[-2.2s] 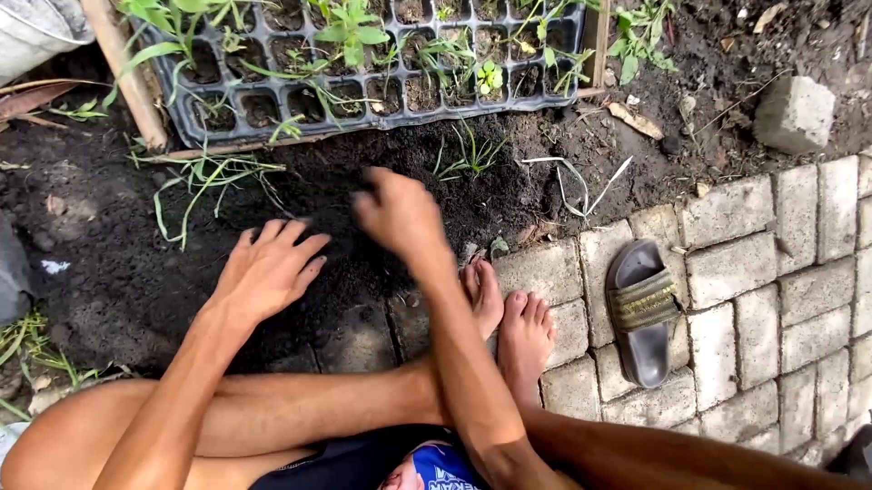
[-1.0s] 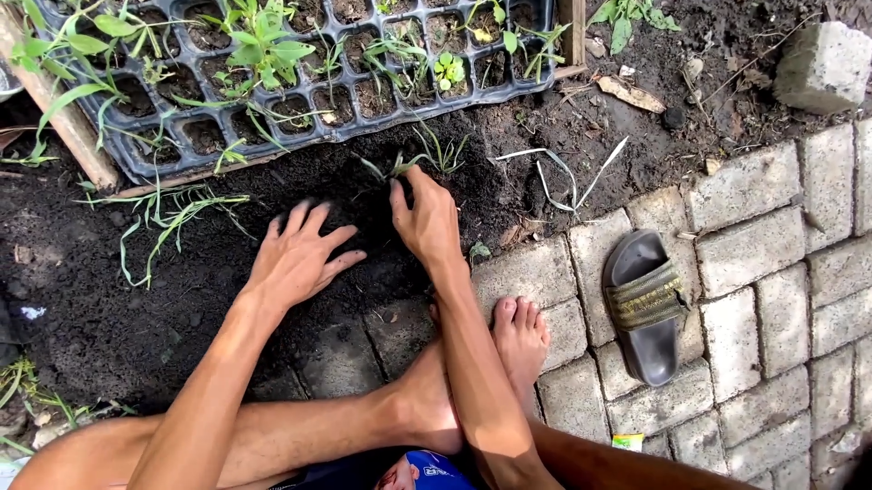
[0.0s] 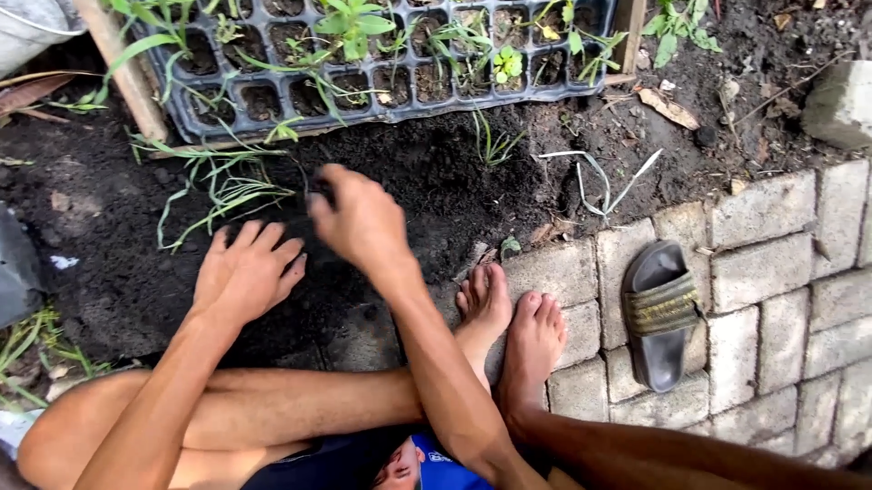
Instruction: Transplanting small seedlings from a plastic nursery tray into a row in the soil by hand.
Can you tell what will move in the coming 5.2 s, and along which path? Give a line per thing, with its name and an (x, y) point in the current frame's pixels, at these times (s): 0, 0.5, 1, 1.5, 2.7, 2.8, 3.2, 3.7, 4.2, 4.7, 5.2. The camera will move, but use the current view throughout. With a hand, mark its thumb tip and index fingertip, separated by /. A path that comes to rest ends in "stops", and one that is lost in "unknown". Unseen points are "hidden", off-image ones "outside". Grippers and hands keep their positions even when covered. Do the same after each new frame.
short spiky green seedling: (492, 144) (492, 137) (491, 142) (509, 145) (246, 139) (239, 139) (251, 152) (390, 165) (445, 179) (465, 157) (473, 168)
left hand: (299, 263)/(292, 246) (481, 203)/(482, 180) (481, 213)/(485, 188) (460, 212)/(464, 185) (278, 266)/(271, 255) (276, 269)/(272, 246) (281, 281)/(274, 246) (276, 266)/(260, 232) (363, 230)/(348, 214) (449, 206)/(428, 158) (478, 187)/(485, 150)
right hand: (320, 206)/(322, 182) (495, 163)/(495, 154) (497, 168)/(496, 157) (514, 165)/(514, 155) (278, 164)/(257, 145) (268, 158)/(249, 140) (290, 154)/(280, 156) (448, 169)/(430, 170) (473, 186)/(466, 175) (479, 177)/(474, 169) (487, 178)/(481, 164)

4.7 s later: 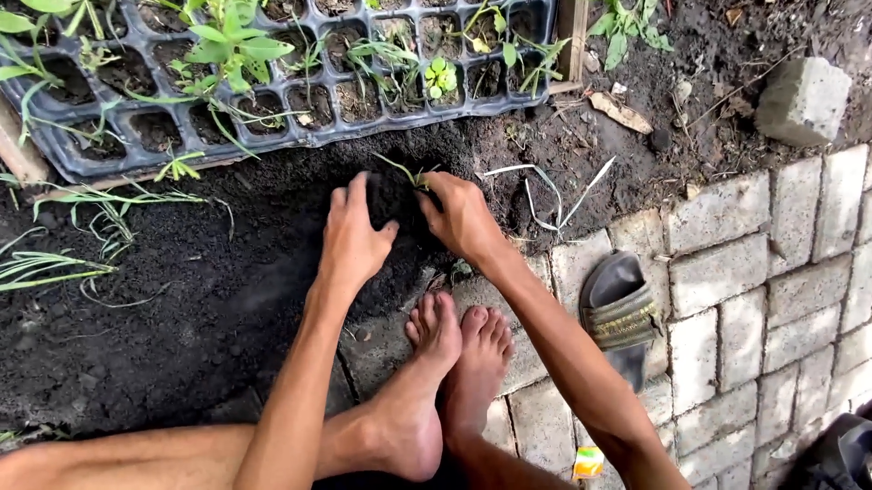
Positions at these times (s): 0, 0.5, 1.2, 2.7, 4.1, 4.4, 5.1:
long-leaved green seedling: (44, 269) (44, 269) (44, 269) (44, 269) (125, 251) (264, 219) (289, 250)
slender pale green seedling: (143, 199) (143, 199) (143, 199) (364, 196) (399, 198) stops
short spiky green seedling: (407, 173) (416, 185) (413, 187) (441, 186) stops
left hand: (392, 229)/(365, 177) (421, 207)/(427, 167) (135, 312)/(30, 319) (366, 245)/(336, 192) (222, 301)/(170, 279) (312, 266)/(258, 209) (302, 252)/(284, 212)
right hand: (422, 198)/(415, 188) (429, 199)/(422, 185) (429, 217)/(424, 195) (384, 215)/(378, 197) (189, 251)/(169, 243) (312, 220)/(293, 204) (317, 235)/(304, 201)

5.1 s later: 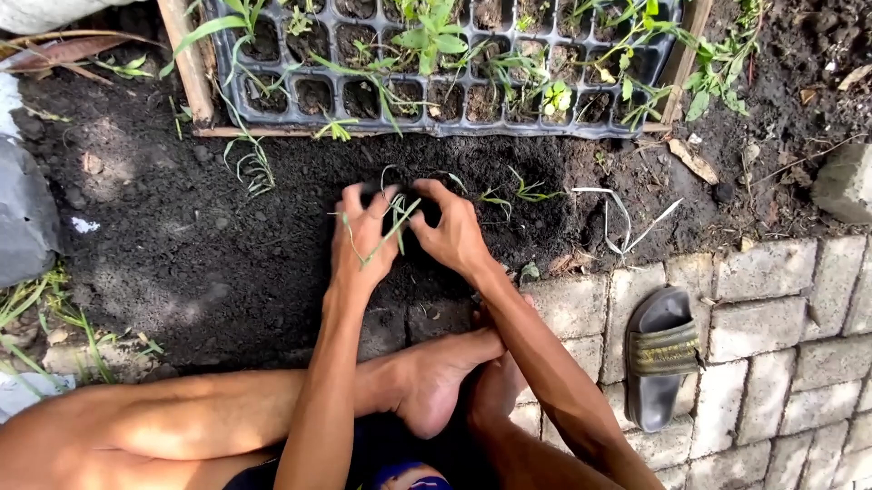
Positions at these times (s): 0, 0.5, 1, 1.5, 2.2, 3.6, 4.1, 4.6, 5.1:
long-leaved green seedling: (388, 225) (403, 214) (403, 214) (403, 214) (389, 213) (409, 196) stops
wispy curly-leaved seedling: (252, 163) (252, 163) (252, 163) (252, 163) (252, 163) (245, 174) (345, 201) (344, 205) (349, 207)
left hand: (400, 229)/(397, 191) (236, 251)/(209, 231) (228, 205)/(163, 185) (315, 239)/(292, 223) (405, 242)/(394, 210) (321, 245)/(261, 204) (332, 254)/(272, 204) (336, 252)/(286, 206) (341, 245)/(331, 187)
right hand: (419, 216)/(413, 185) (286, 291)/(270, 238) (279, 293)/(271, 206) (362, 260)/(372, 236) (429, 214)/(426, 196) (277, 196)/(273, 177) (365, 208)/(354, 195) (369, 219)/(356, 204) (368, 223)/(360, 203)

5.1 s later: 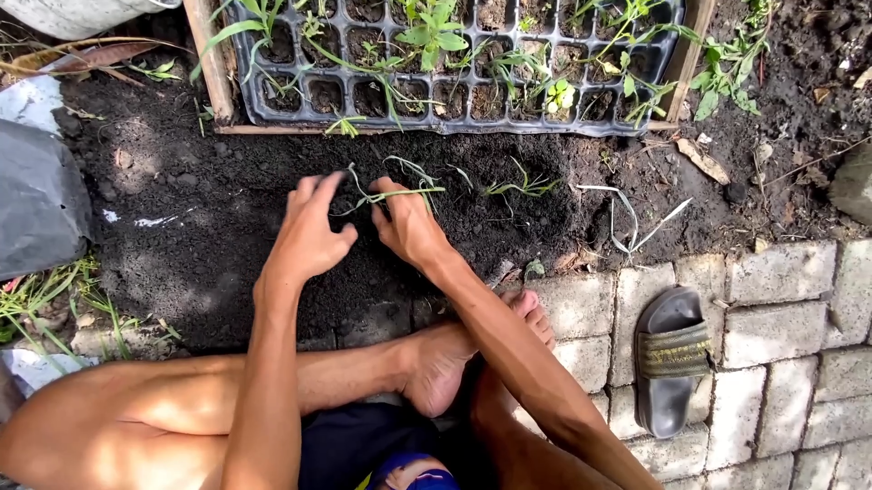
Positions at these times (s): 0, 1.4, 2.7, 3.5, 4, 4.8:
wispy curly-leaved seedling: (358, 196) (364, 194) (379, 195) (364, 188) stops
left hand: (350, 232)/(343, 177) (368, 225)/(359, 191) (393, 220)/(359, 163) (353, 218)/(351, 181) (370, 221)/(350, 192) (370, 221)/(359, 203)
right hand: (377, 212)/(370, 193) (371, 211)/(368, 184) (421, 238)/(425, 201) (383, 211)/(374, 193) (388, 213)/(375, 194) (385, 199)/(376, 185)

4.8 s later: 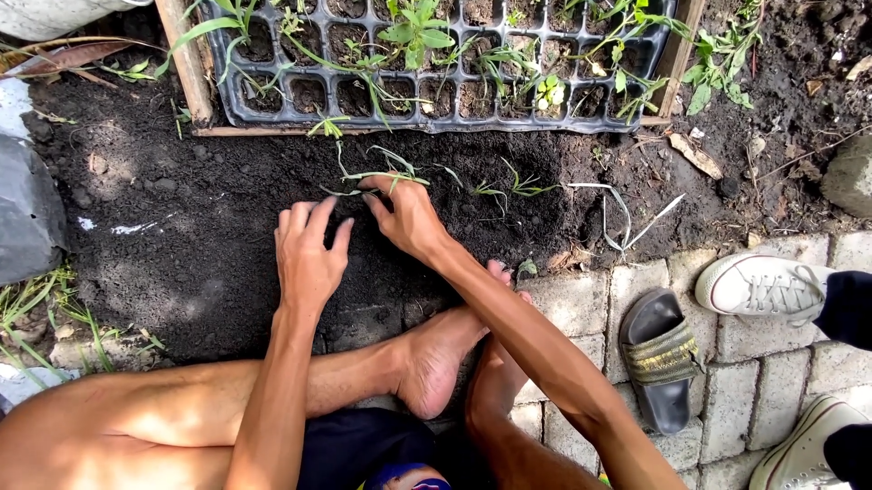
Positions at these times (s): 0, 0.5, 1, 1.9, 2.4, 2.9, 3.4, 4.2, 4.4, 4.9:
wispy curly-leaved seedling: (345, 182) (338, 179) (339, 182) (347, 192) (350, 199) (349, 205) (363, 187) (366, 181) (363, 178) (376, 177)
left hand: (351, 222)/(340, 203) (366, 240)/(364, 213) (366, 253)/(359, 232) (367, 249)/(359, 224) (354, 253)/(344, 235) (366, 243)/(356, 227) (374, 255)/(368, 223) (359, 259)/(352, 234) (361, 258)/(351, 232) (380, 242)/(370, 214)
right hand: (366, 199)/(357, 184) (373, 204)/(356, 185) (370, 205)/(357, 182) (366, 204)/(357, 192) (367, 209)/(357, 194) (362, 214)/(356, 197) (383, 196)/(376, 183) (381, 203)/(374, 178) (381, 201)/(373, 177) (384, 189)/(379, 177)

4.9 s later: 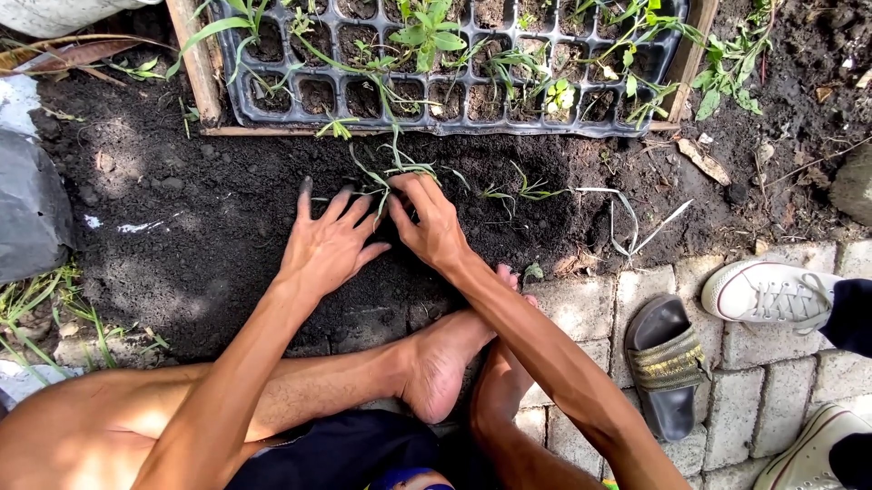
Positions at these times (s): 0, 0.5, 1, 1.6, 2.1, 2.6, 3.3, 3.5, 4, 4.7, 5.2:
long-leaved green seedling: (411, 167) (411, 167) (411, 167) (411, 167) (411, 167) (411, 167) (411, 167) (411, 167) (390, 179) (391, 174) (391, 129)
wispy curly-leaved seedling: (381, 181) (373, 184) (295, 188) (283, 168) (275, 147) (283, 162) stops
left hand: (385, 246)/(375, 218) (343, 256)/(342, 228) (346, 254)/(342, 235) (327, 254)/(324, 237) (327, 249)/(320, 238) (330, 254)/(327, 240) (391, 253)/(398, 230) (395, 250)/(400, 226) (429, 243)/(420, 220) (427, 251)/(413, 226) (382, 267)/(378, 243)
right hand: (389, 194)/(384, 182) (384, 195)/(378, 182) (324, 194)/(312, 185) (300, 166)/(297, 158) (283, 176)/(277, 178) (317, 219)/(295, 199) (453, 283)/(431, 272) (482, 286)/(463, 280) (425, 202)/(420, 190) (423, 205)/(417, 192) (415, 189)/(413, 182)

